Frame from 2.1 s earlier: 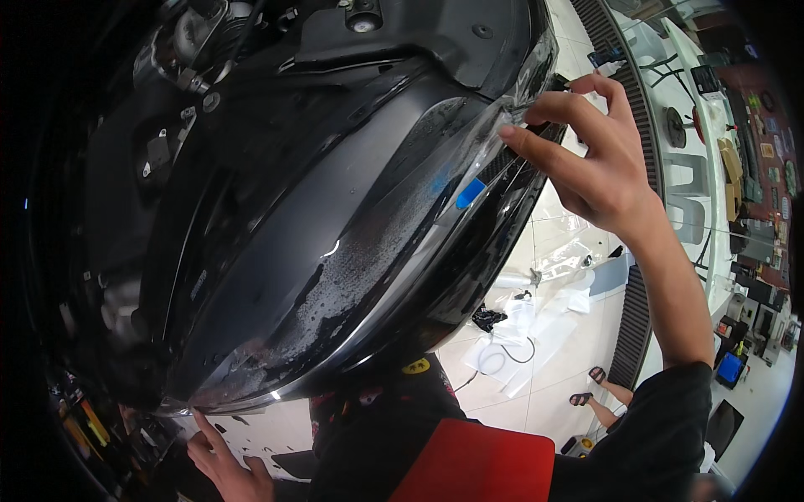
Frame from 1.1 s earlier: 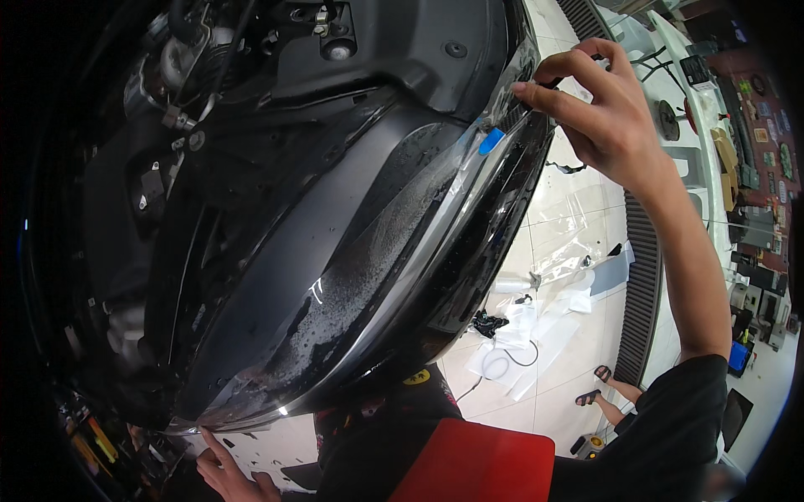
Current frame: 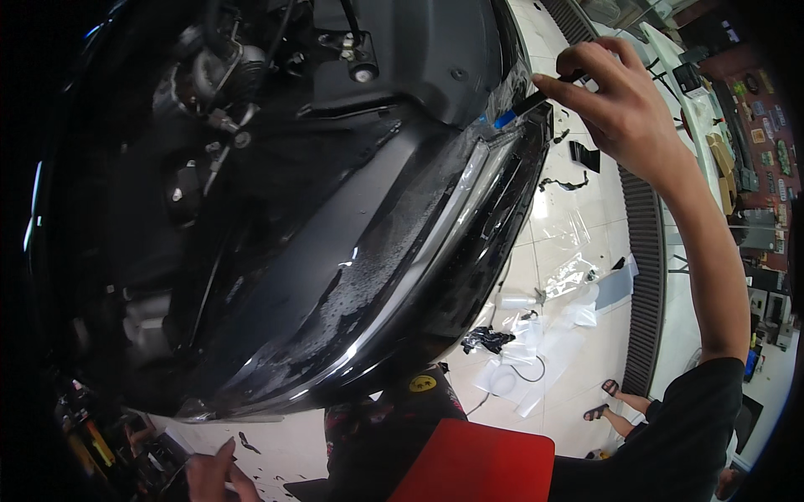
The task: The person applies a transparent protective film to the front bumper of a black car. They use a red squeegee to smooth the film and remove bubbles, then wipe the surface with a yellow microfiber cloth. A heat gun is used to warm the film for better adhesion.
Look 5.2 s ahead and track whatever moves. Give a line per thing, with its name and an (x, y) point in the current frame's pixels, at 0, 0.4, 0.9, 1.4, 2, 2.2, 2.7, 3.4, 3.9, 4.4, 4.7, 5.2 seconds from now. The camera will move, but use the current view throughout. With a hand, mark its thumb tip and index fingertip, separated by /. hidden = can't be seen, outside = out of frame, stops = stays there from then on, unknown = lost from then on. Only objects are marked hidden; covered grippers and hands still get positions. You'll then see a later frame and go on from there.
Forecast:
metal utility knife: (534, 99) (540, 98) (546, 99) (587, 53) (555, 237) (542, 259) (403, 335) (482, 366) (318, 417) (256, 402) (223, 405) (207, 419)
long strip of clear film: (371, 257) (366, 260) (369, 245) (374, 230) (289, 241) (276, 251) (233, 276) (164, 288) (219, 371) (209, 381) (211, 371) (206, 384)
left hand: (234, 469)/(222, 440) (480, 133)/(447, 112) (477, 132)/(465, 124) (456, 109)/(443, 110) (152, 216)/(162, 218) (136, 237)/(153, 234) (68, 215)/(79, 216) (46, 214)/(45, 217) (202, 407)/(197, 388) (186, 397)/(189, 390) (181, 389)/(189, 384) (175, 396)/(188, 398)
right hand: (585, 98)/(547, 79) (571, 112)/(550, 89) (577, 113)/(547, 87) (604, 73)/(596, 54) (547, 262)/(551, 240) (533, 284)/(538, 261) (368, 339)/(378, 333) (447, 368)/(455, 371) (289, 408)/(299, 403) (249, 402)/(254, 397) (222, 407)/(222, 404) (210, 420)/(213, 412)

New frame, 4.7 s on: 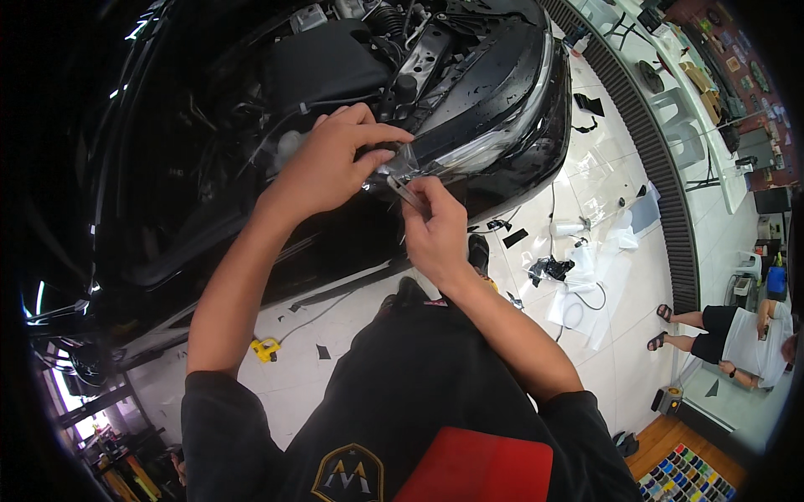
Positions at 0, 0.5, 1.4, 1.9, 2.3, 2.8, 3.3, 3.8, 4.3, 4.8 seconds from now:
metal utility knife: (410, 197) (386, 221) (465, 182) (430, 157) (439, 146) (442, 143) (524, 176) (429, 291) (360, 328) (316, 350)
long strip of clear film: (398, 166) (402, 167) (400, 158) (410, 162) (412, 148) (404, 144) (281, 271) (491, 226) (485, 256) hidden
red squeegee: (480, 468) (480, 468) (480, 468) (480, 468) (480, 468) (480, 468) (480, 468) (480, 468) (505, 165) (462, 177)
left hand: (382, 158)/(405, 137) (379, 158)/(408, 142) (395, 202)/(393, 192) (395, 180)/(383, 176) (419, 173)/(404, 164) (387, 158)/(378, 153) (314, 345)/(317, 345) (452, 262)/(456, 234) (346, 305)/(385, 289) (311, 329)/(350, 320)
right hand: (406, 202)/(410, 194) (389, 222)/(398, 206) (451, 185)/(458, 179) (428, 171)/(461, 177) (433, 169)/(459, 177) (429, 170)/(456, 177) (505, 183)/(505, 188) (467, 292)/(452, 277) (501, 175)/(503, 158) (470, 178)/(471, 170)

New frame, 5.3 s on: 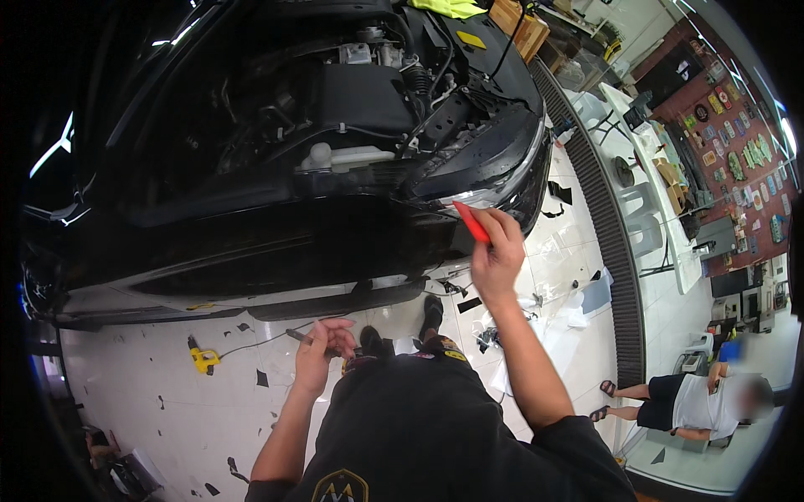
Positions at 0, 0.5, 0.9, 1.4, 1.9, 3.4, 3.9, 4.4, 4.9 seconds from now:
metal utility knife: (312, 341) (309, 327) (325, 326) (335, 323) (469, 295) (414, 352) (393, 375) (463, 296) (594, 164)
red squeegee: (472, 222) (466, 206) (471, 210) (518, 194) (538, 153) (492, 205) (443, 222) (677, 299) (619, 160)
left hand: (315, 319)/(349, 325) (312, 305)/(346, 311) (331, 305)/(364, 314) (343, 301)/(372, 303) (478, 271)/(476, 279) (428, 327)/(440, 322) (410, 356)/(425, 345) (484, 275)/(492, 278) (610, 158)/(585, 166)
right hand: (481, 232)/(478, 212) (482, 218)/(466, 195) (481, 226)/(469, 200) (528, 199)/(523, 179) (541, 159)/(538, 144) (494, 209)/(493, 195) (456, 230)/(454, 215) (664, 335)/(678, 329) (591, 190)/(582, 172)

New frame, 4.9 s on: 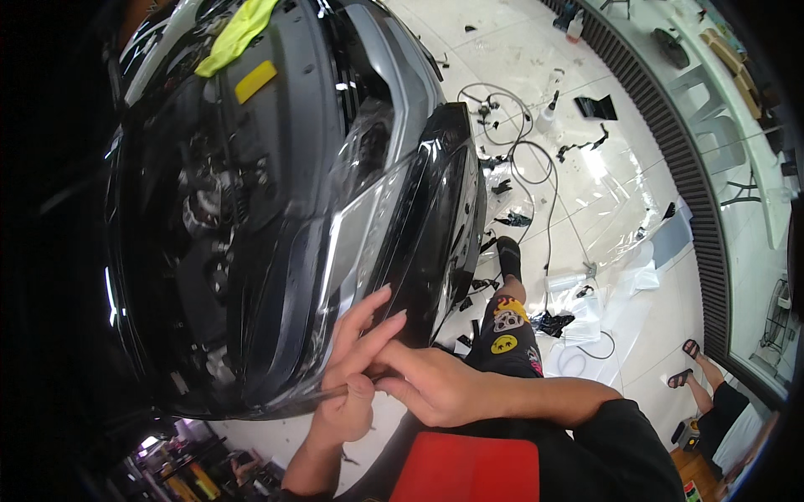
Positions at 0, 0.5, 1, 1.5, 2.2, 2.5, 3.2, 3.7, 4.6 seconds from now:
metal utility knife: (329, 393) (452, 187) (418, 185) (420, 192) (415, 201) (404, 211) (424, 151) (434, 117) (416, 79)
wide flap of clear film: (362, 151) (362, 151) (362, 151) (362, 151) (375, 142) (372, 135) (367, 133) (393, 144) (384, 140)
left hand: (356, 382)/(395, 317) (295, 172)/(306, 156) (322, 175)/(324, 173) (373, 173)/(347, 160) (358, 188)/(338, 179) (349, 157)/(345, 162) (348, 155)/(339, 163) (360, 147)/(355, 153) (350, 164)/(331, 169)
right hand: (383, 392)/(361, 363) (462, 201)/(450, 195) (439, 179)/(427, 163) (436, 190)/(427, 173) (427, 192)/(424, 178) (419, 207)/(404, 196) (421, 151)/(405, 128) (411, 143)/(413, 131) (411, 101)/(404, 81)

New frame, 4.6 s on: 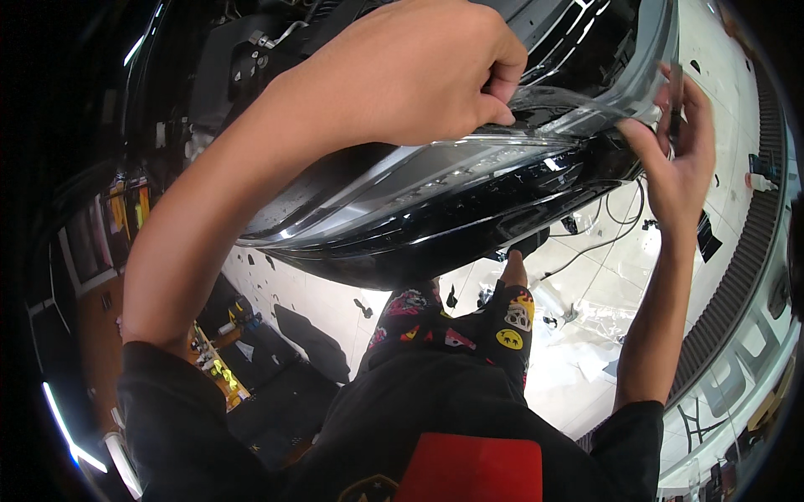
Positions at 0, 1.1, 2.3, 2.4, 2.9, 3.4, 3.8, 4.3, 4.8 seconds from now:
metal utility knife: (675, 103) (524, 144) (515, 149) (512, 148) (507, 153) (500, 150) (491, 155) (472, 152) (491, 161)
wide flap of clear film: (575, 110) (543, 84) (519, 85) stops
left hand: (516, 114)/(481, 89) (487, 96)/(435, 86) (435, 96)/(406, 98) (438, 95)/(406, 98) (433, 107)/(397, 109) (440, 93)/(388, 97) (438, 93)/(371, 101) (435, 98)/(370, 100) (434, 100)/(376, 104)
right hand: (644, 111)/(661, 83) (566, 161)/(551, 137) (556, 167)/(536, 139) (552, 167)/(532, 138) (554, 166)/(533, 147) (549, 174)/(530, 143) (546, 181)/(521, 153) (525, 175)/(496, 146) (548, 195)/(522, 162)

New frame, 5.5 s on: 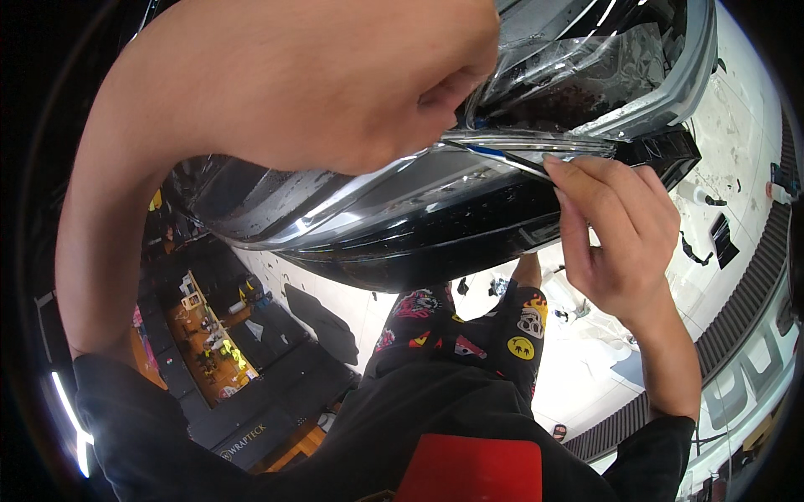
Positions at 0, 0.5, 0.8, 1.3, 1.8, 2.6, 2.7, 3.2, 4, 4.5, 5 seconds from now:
metal utility knife: (518, 162) (532, 144) (541, 143) (561, 141) (596, 143) (638, 149) (642, 151) (657, 143) (655, 145) (655, 147) (659, 151)
wide flap of clear film: (568, 78) (570, 72) (572, 76) (563, 80) (541, 87) (531, 81) (536, 86) (531, 78) (580, 83) (593, 86) (609, 137)
left hand: (457, 112)/(396, 106) (437, 109)/(409, 96) (414, 109)/(417, 87) (391, 108)/(432, 77) (344, 84)/(440, 44) (326, 97)/(424, 31) (345, 110)/(449, 38) (332, 108)/(430, 32) (458, 123)/(461, 99) (483, 110)/(491, 95) (602, 90)/(617, 82)
right hand: (577, 196)/(557, 166) (601, 167)/(578, 141) (609, 163)/(585, 140) (628, 157)/(604, 137) (652, 160)/(630, 139) (691, 167)/(670, 148) (694, 168)/(675, 148) (700, 153)/(683, 135) (702, 166)/(689, 144) (702, 165)/(688, 143) (705, 171)/(692, 149)

